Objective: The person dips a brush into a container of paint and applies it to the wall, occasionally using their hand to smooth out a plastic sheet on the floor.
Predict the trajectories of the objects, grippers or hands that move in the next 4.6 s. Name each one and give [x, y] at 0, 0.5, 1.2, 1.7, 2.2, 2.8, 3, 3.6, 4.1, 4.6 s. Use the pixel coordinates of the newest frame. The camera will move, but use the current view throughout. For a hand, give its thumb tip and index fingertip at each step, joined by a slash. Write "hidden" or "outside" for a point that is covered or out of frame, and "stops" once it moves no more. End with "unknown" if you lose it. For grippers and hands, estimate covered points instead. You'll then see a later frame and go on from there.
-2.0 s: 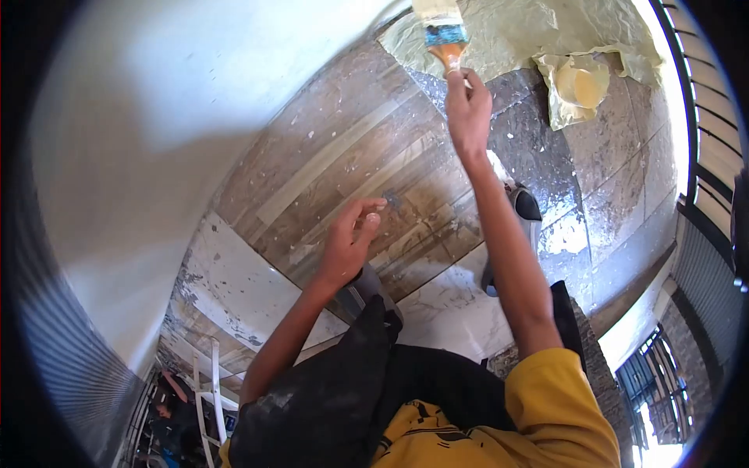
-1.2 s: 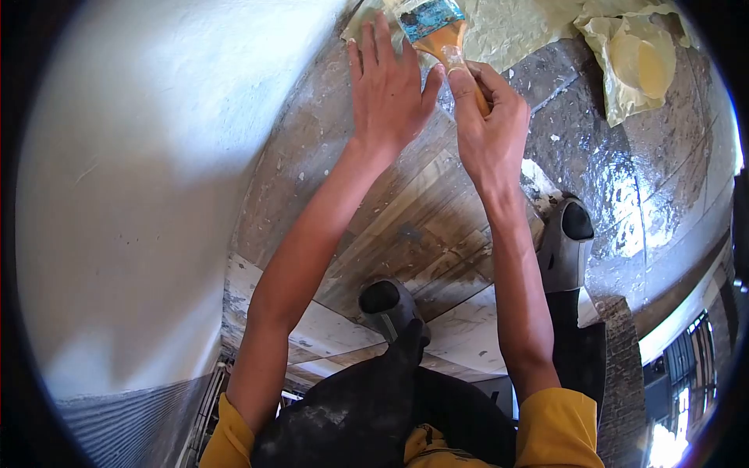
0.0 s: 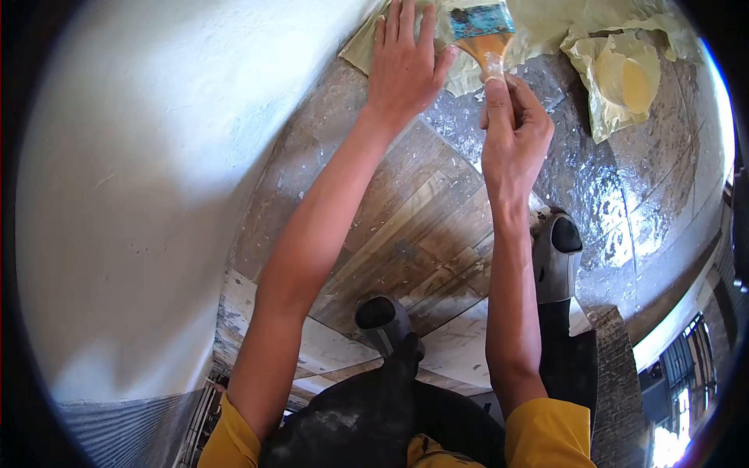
paintbrush with wooden handle and blue band: [482, 26] [442, 27] [413, 33] [388, 42] [360, 64] [373, 122] [442, 76] [420, 37] [400, 43] [371, 51]
left hand: [451, 52]/[425, 5] [444, 57]/[422, 38] [430, 81]/[409, 70] [401, 103]/[362, 69] [361, 159]/[344, 129] [397, 230]/[402, 213] [406, 223]/[413, 203] [425, 86]/[393, 44] [420, 107]/[391, 58] [430, 137]/[412, 93]
right hand: [495, 81]/[491, 83] [465, 75]/[465, 83] [438, 76]/[441, 80] [418, 72]/[423, 94] [395, 94]/[402, 107] [416, 168]/[416, 163] [454, 132]/[454, 131] [446, 89]/[450, 100] [425, 80]/[418, 94] [408, 80]/[399, 92]

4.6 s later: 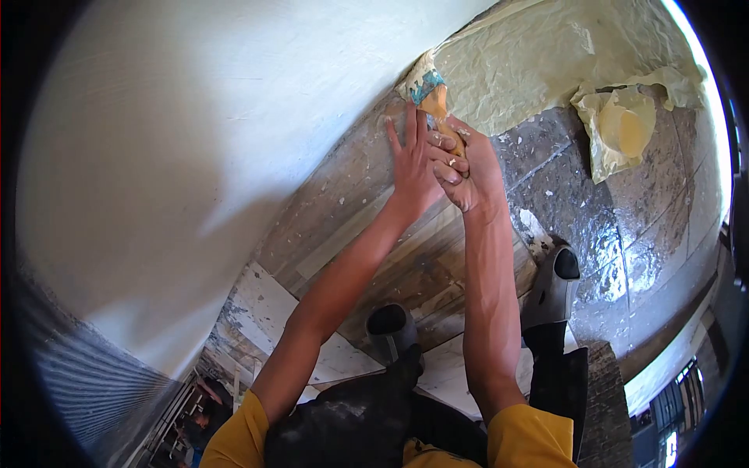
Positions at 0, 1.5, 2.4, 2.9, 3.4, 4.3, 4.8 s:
paintbrush with wooden handle and blue band: [429, 90] [427, 108] [440, 124] [425, 98] [437, 104] [430, 110] [394, 137]
left hand: [460, 166]/[450, 129] [444, 303]/[451, 286] [444, 303]/[449, 284] unknown
right hand: [453, 118]/[446, 126] [442, 137]/[431, 143] [465, 159]/[464, 164] [456, 123]/[457, 126] [462, 126]/[466, 125] [462, 142]/[458, 165] [428, 164]/[428, 173]

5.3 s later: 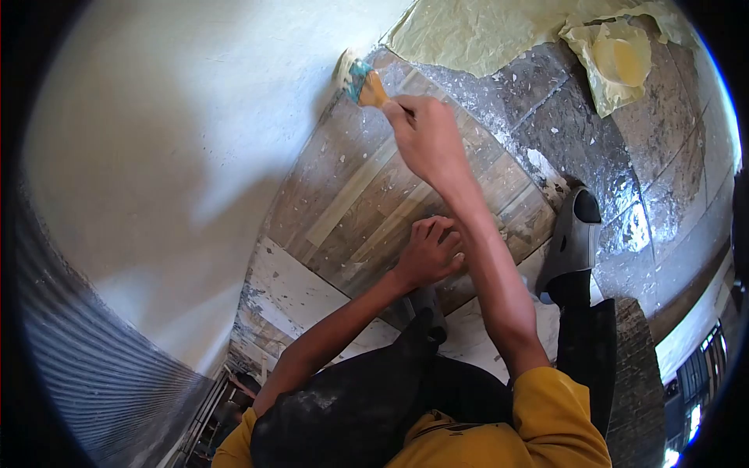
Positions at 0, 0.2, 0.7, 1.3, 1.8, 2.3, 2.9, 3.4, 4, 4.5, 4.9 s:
paintbrush with wooden handle and blue band: [362, 82] [398, 77] [392, 114] [359, 124] [350, 81] [413, 95] [325, 85] [313, 144] [379, 126] [716, 138] [681, 58]
left hand: [457, 256]/[458, 234] [460, 258]/[462, 236] [458, 259]/[457, 233] [450, 269]/[448, 246] [451, 269]/[450, 252] [450, 268]/[452, 252] [450, 270]/[450, 253] [448, 272]/[446, 255] [450, 266]/[451, 252] [556, 125]/[552, 112] [588, 47]/[584, 49]
right hand: [397, 105]/[400, 118] [423, 100]/[427, 111] [424, 152]/[419, 156] [407, 174]/[387, 195] [386, 102]/[392, 114] [444, 124]/[448, 135] [361, 103]/[383, 109] [404, 249]/[397, 234] [425, 141]/[442, 142] [727, 184]/[725, 175] [706, 96]/[701, 84]

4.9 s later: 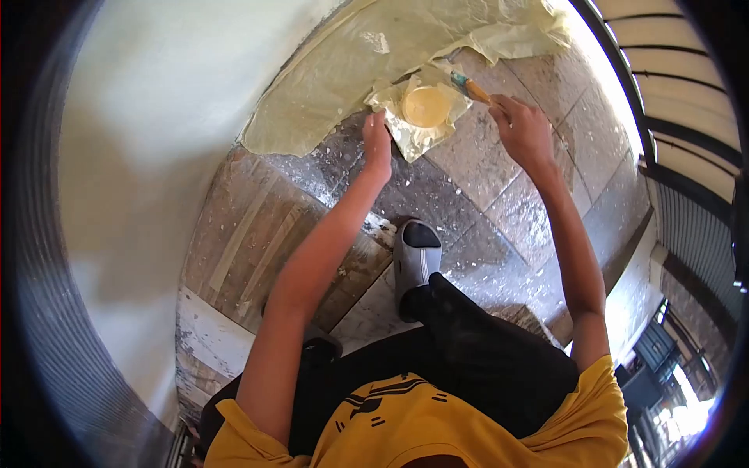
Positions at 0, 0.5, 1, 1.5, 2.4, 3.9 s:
paintbrush with wooden handle and blue band: [463, 83] [458, 115] [454, 129] [420, 109] [402, 123] [420, 123]
paint container with yellow plastic liner: [424, 108] [421, 118] [420, 139] [419, 140] [419, 145] [415, 155]
left hand: [380, 109]/[386, 109] [397, 128]/[402, 117] [393, 143]/[374, 133] [380, 136]/[379, 133] [377, 137]/[381, 131] [365, 146]/[373, 137]
right hand: [498, 107]/[496, 97] [488, 134]/[489, 130] [488, 144]/[489, 133] [454, 94]/[452, 91] [435, 106]/[430, 103] [451, 119]/[450, 120]

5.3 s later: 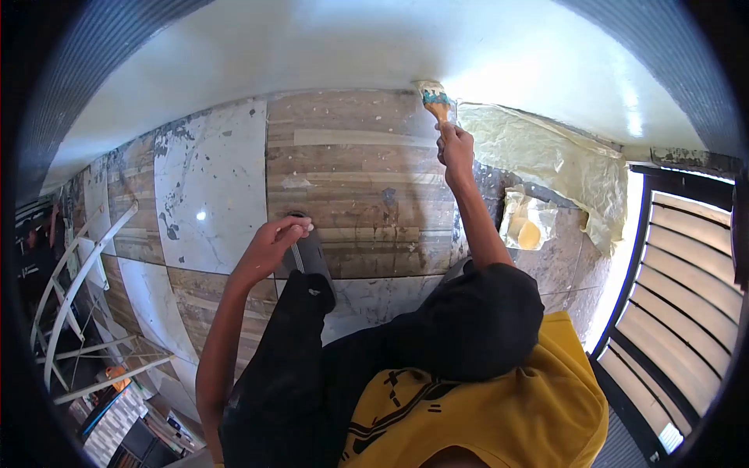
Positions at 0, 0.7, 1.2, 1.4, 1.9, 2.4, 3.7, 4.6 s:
paintbrush with wooden handle and blue band: [437, 102] [449, 87] [466, 84] [441, 55] [426, 86] [443, 124] [445, 49] [424, 84]
left hand: [300, 228]/[308, 224] [350, 180]/[359, 180] [353, 217]/[353, 197] [354, 208]/[353, 188] [345, 214]/[343, 196] [347, 212]/[345, 194] [345, 212]/[343, 195] [340, 202]/[340, 194]
right hand: [444, 122]/[435, 130] [459, 138]/[445, 139] [462, 118]/[451, 121] [438, 86]/[434, 96] [423, 107]/[420, 118] [439, 143]/[435, 153] [451, 81]/[430, 97] [426, 107]/[419, 123]

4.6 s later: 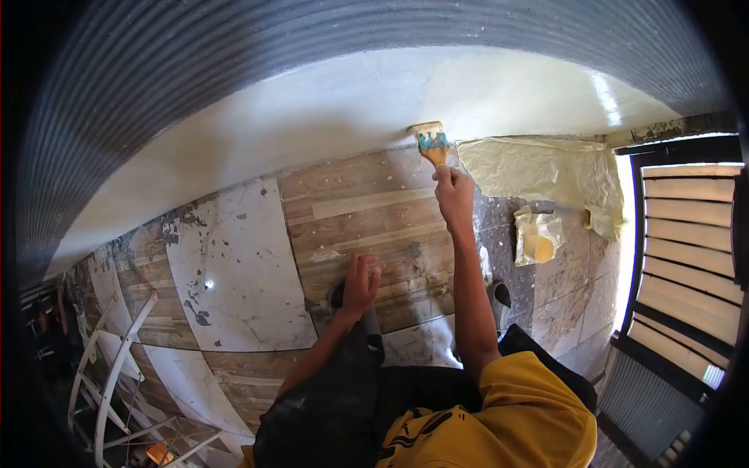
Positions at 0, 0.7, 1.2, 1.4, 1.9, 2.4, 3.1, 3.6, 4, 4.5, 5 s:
paintbrush with wooden handle and blue band: [433, 144] [495, 154] [463, 117] [444, 156] [470, 110] [448, 174] [421, 161] [433, 119] [414, 166] [419, 112] [402, 157]
right hand: [440, 167]/[435, 182] [505, 195]/[490, 212] [466, 148]/[455, 166] [453, 175]/[451, 188] [479, 142]/[468, 160] [455, 198]/[454, 211] [428, 181]/[430, 192] [442, 153]/[438, 163] [420, 185]/[420, 191] [425, 145]/[425, 160] [407, 176]/[408, 189]

